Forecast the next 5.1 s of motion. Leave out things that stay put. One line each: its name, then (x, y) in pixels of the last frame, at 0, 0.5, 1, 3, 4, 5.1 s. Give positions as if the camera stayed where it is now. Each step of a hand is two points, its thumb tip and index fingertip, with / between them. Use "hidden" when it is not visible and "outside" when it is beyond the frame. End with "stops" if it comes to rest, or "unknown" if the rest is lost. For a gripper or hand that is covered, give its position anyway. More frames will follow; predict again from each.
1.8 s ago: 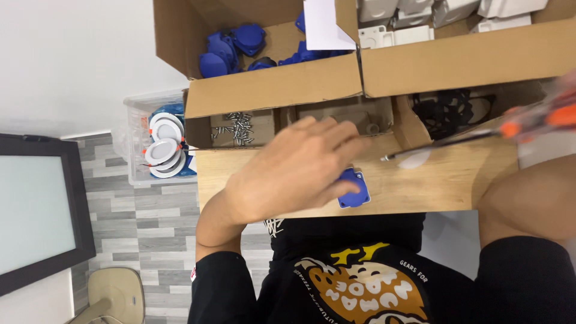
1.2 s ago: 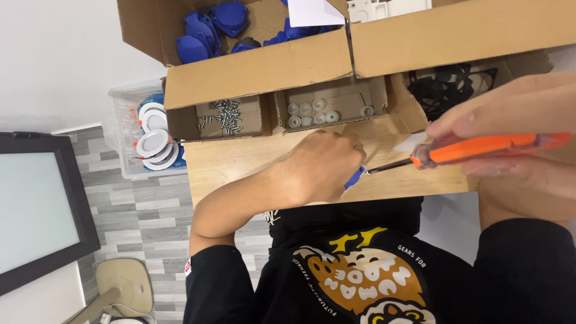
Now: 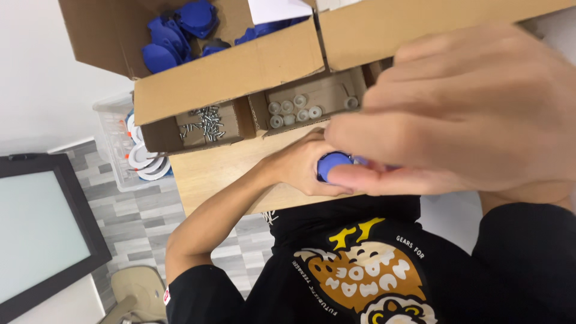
orange-handled screwdriver: (371, 164) (373, 162) (376, 160) (395, 206) (393, 205) hidden
left hand: (349, 190)/(353, 160) (354, 191)/(363, 159) (352, 187)/(359, 157) (353, 196)/(361, 155) (334, 175)/(356, 159) (343, 174)/(361, 159)

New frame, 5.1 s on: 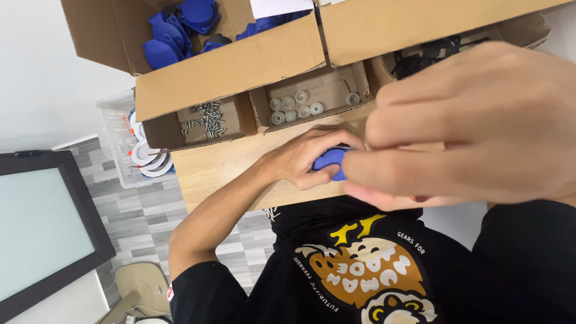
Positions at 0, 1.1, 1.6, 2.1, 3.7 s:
orange-handled screwdriver: hidden hidden hidden (352, 197) (358, 108)
left hand: (343, 167)/(362, 153) (334, 172)/(358, 153) (339, 172)/(360, 154) (335, 171)/(354, 154) (345, 168)/(346, 152)

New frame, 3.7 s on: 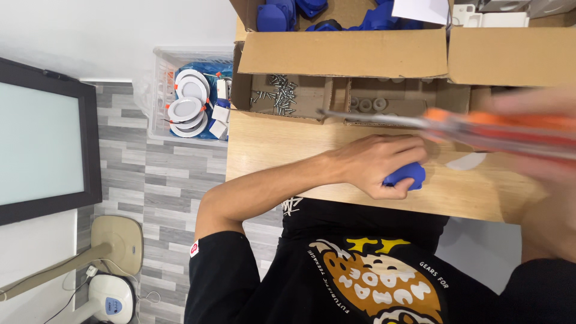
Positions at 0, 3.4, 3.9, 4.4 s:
orange-handled screwdriver: (455, 127) hidden (542, 195) (540, 181)
blue socket with white base: (406, 176) (433, 180) (417, 181) (408, 181)
small silver screw: hidden (460, 93) (416, 181) hidden
left hand: (409, 179)/(416, 165) (458, 96)/(464, 86) (385, 174)/(412, 177) (379, 167)/(399, 170)

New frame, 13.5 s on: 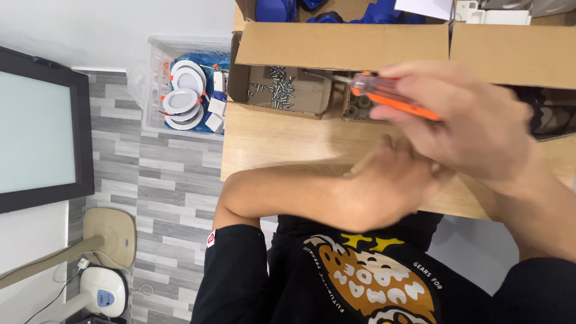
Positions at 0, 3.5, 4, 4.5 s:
orange-handled screwdriver: (373, 88) hidden hidden (544, 189)
blue socket with white base: hidden (446, 188) (446, 188) (402, 177)
small silver screw: hidden (458, 28) (440, 161) (434, 198)
left hand: (402, 177)/(437, 163) (453, 33)/(444, 40) (451, 129)/(455, 89) (398, 206)/(418, 175)

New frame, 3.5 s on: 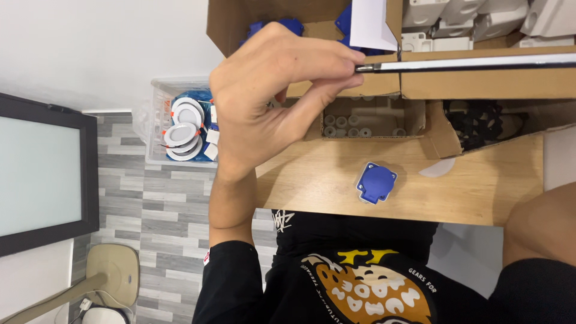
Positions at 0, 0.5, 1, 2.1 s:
orange-handled screwdriver: hidden hidden (507, 189) (438, 178)
blue socket with white base: (376, 183) (376, 183) (373, 187) (366, 188)
small silver screw: (359, 68) (399, 169) (414, 206) (384, 179)
left hand: (359, 71)/(349, 77) (375, 140)/(371, 110) (374, 213)/(388, 184) (377, 207)/(378, 171)

